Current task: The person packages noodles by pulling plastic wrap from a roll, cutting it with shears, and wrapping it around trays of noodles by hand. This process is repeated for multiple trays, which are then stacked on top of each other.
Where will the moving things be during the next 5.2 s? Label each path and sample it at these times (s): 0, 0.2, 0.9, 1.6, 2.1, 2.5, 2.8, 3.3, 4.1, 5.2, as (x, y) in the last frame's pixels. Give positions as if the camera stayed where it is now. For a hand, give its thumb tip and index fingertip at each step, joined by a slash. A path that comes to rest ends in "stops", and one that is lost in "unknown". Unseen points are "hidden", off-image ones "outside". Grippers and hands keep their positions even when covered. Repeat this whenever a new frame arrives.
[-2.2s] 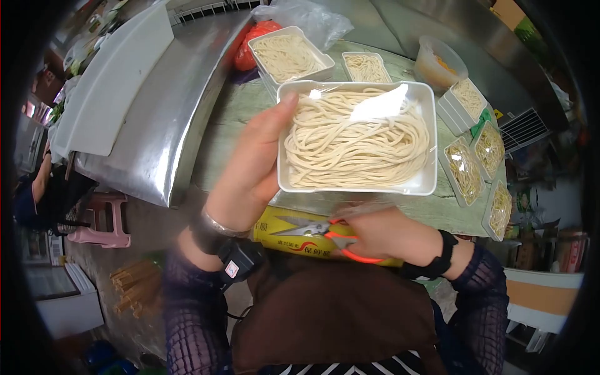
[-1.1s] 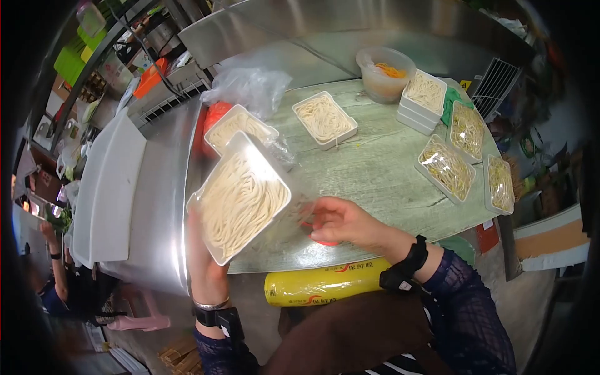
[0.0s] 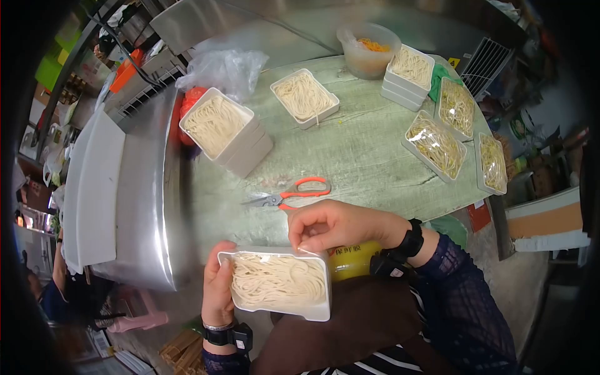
white tray of noodles: (278, 283) (285, 285) (267, 230) (293, 245) (305, 205) (316, 203) (320, 202) (337, 272) (330, 307) (318, 270)
left hand: (225, 258)/(231, 244) (235, 258)/(240, 244) (220, 234)/(225, 219) (257, 220)/(265, 201) (267, 256)/(265, 233) (267, 253)/(264, 248) (280, 257)/(279, 251) (265, 258)/(264, 253) (322, 245)/(324, 247) (267, 223)/(297, 222)
right hand: (303, 249)/(298, 247) (304, 259)/(299, 258) (299, 212)/(303, 198) (307, 209)/(319, 210) (326, 160)/(325, 178) (333, 158)/(333, 176) (337, 162)/(337, 181) (348, 233)/(344, 234) (333, 258)/(331, 257) (332, 242)/(336, 243)

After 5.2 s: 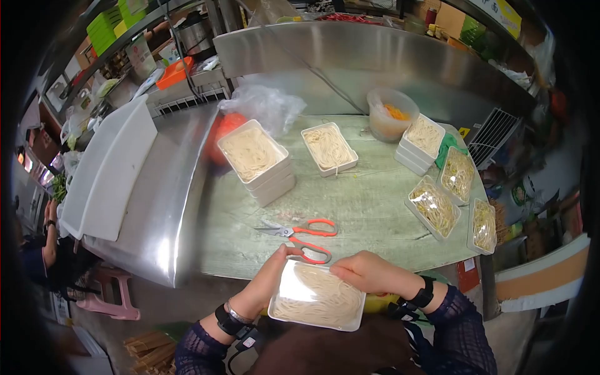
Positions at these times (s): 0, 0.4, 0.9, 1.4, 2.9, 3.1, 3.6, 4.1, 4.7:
white tray of noodles: (317, 295) (313, 308) (313, 289) (253, 141) stops
left hand: (282, 246)/(306, 252) (312, 274)/(315, 285) (290, 238)/(300, 226) (234, 238)/(233, 232) (233, 238)/(233, 233) (234, 238)/(234, 234) (236, 237)/(238, 233) (238, 237)/(241, 236) (285, 236)/(288, 221)
right hand: (335, 272)/(337, 276) (324, 282)/(333, 285) (328, 263)/(338, 263) (281, 127)/(284, 133) (270, 129)/(281, 138) (289, 113)/(292, 130) (356, 180)/(360, 173) (373, 213)/(376, 213) (384, 203)/(382, 198)

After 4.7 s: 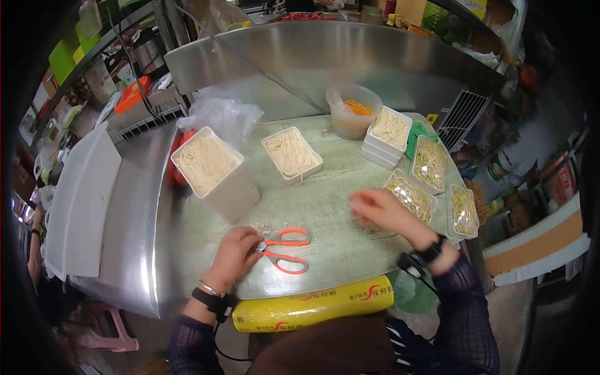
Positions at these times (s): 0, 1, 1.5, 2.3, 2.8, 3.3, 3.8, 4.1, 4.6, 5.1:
white tray of noodles: (292, 154) (300, 257) stops
orange-handled shears: (268, 247) (209, 246) stops
left hand: (257, 252)/(258, 238) (198, 267)/(190, 255) (259, 284)/(259, 272) (230, 310)/(235, 309) (235, 313)/(230, 303) (322, 330)/(321, 328) (275, 327)/(270, 323) (261, 343)/(265, 338) (238, 354)/(238, 346) (216, 259)/(211, 266)
right hand: (354, 207)/(351, 201) (325, 227)/(319, 225) (342, 255)/(340, 247) (378, 309)/(378, 290) (377, 317)/(376, 316) (383, 311)/(384, 310) (380, 303)/(381, 303) (371, 314)/(370, 304) (406, 298)/(407, 299) (350, 219)/(354, 208)

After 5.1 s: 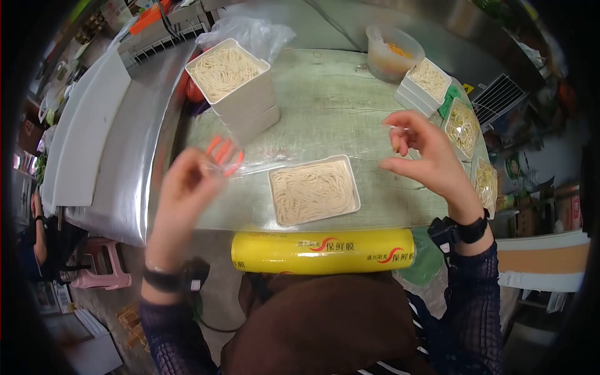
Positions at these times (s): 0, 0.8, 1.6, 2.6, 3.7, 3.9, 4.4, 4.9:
white tray of noodles: (314, 190) (314, 190) (325, 204) (331, 274) (325, 269) stops
yellow roll of plastic wrap: (322, 251) (383, 241) stops
left hand: (218, 171)/(210, 180) (274, 152)/(280, 161) (281, 191)/(291, 201) (277, 223)/(281, 218) (293, 242)/(306, 224) (296, 238)/(309, 221) (287, 237)/(300, 217) (287, 243)/(300, 221)
right hand: (389, 147)/(395, 137) (357, 154)/(359, 154) (365, 180)/(358, 192) (363, 215)/(347, 242) (394, 188)/(396, 182) (377, 210)/(381, 202) (379, 201)/(377, 193) (366, 191)/(362, 185)

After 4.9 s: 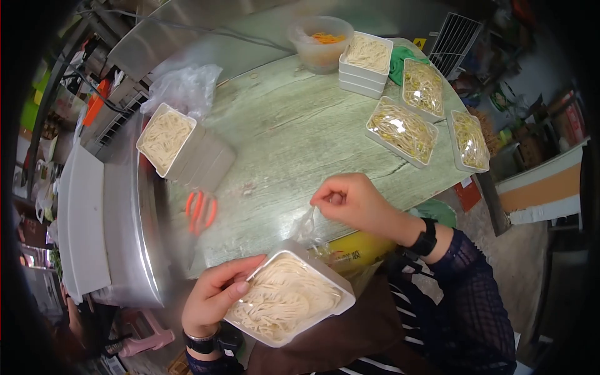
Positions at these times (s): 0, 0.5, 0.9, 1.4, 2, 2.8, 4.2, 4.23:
white tray of noodles: (288, 295) (285, 295) (286, 299) (283, 292) (296, 295) (302, 289) (307, 270) (308, 269)
left hand: (249, 283)/(259, 259) (247, 286)/(252, 259) (246, 289)/(253, 262) (247, 279)/(256, 255) (263, 280)/(272, 257) (284, 262)/(298, 234) (243, 275)/(235, 274) (241, 274)/(234, 273)
right hand: (319, 207)/(314, 202) (323, 195)/(320, 226) (325, 175)/(324, 189) (323, 207)/(318, 215) (294, 245)/(287, 248) (306, 253)/(301, 255) (306, 226)/(309, 228) (307, 226)/(310, 228)

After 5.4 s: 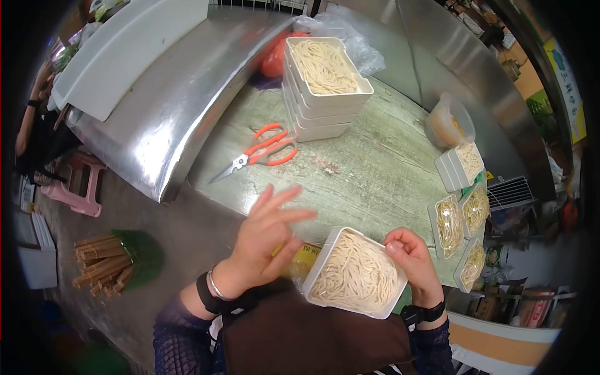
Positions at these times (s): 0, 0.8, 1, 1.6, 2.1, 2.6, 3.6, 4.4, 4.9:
white tray of noodles: (357, 273) (345, 277) (342, 281) (340, 270) (326, 272) (321, 261) (351, 229) (379, 201) (374, 179)
orange-handled shears: (251, 157) (251, 157) (251, 157) (251, 157) (251, 157) (252, 158) (442, 225) (381, 291) (300, 261)
left hand: (301, 234)/(290, 234) (358, 261)/(356, 256) (348, 268)/(343, 254) (329, 240)/(334, 211) (306, 238)/(318, 244) (299, 236)/(309, 239) (318, 184)/(332, 194) (351, 148)/(365, 158) (326, 120)/(347, 134)
right hand: (388, 246)/(386, 245) (381, 253)/(382, 248) (377, 254)/(378, 250) (376, 245)/(376, 242) (353, 245)/(350, 239) (268, 155)/(264, 147) (436, 252)/(442, 222) (395, 311)/(398, 281) (318, 285)/(321, 251)

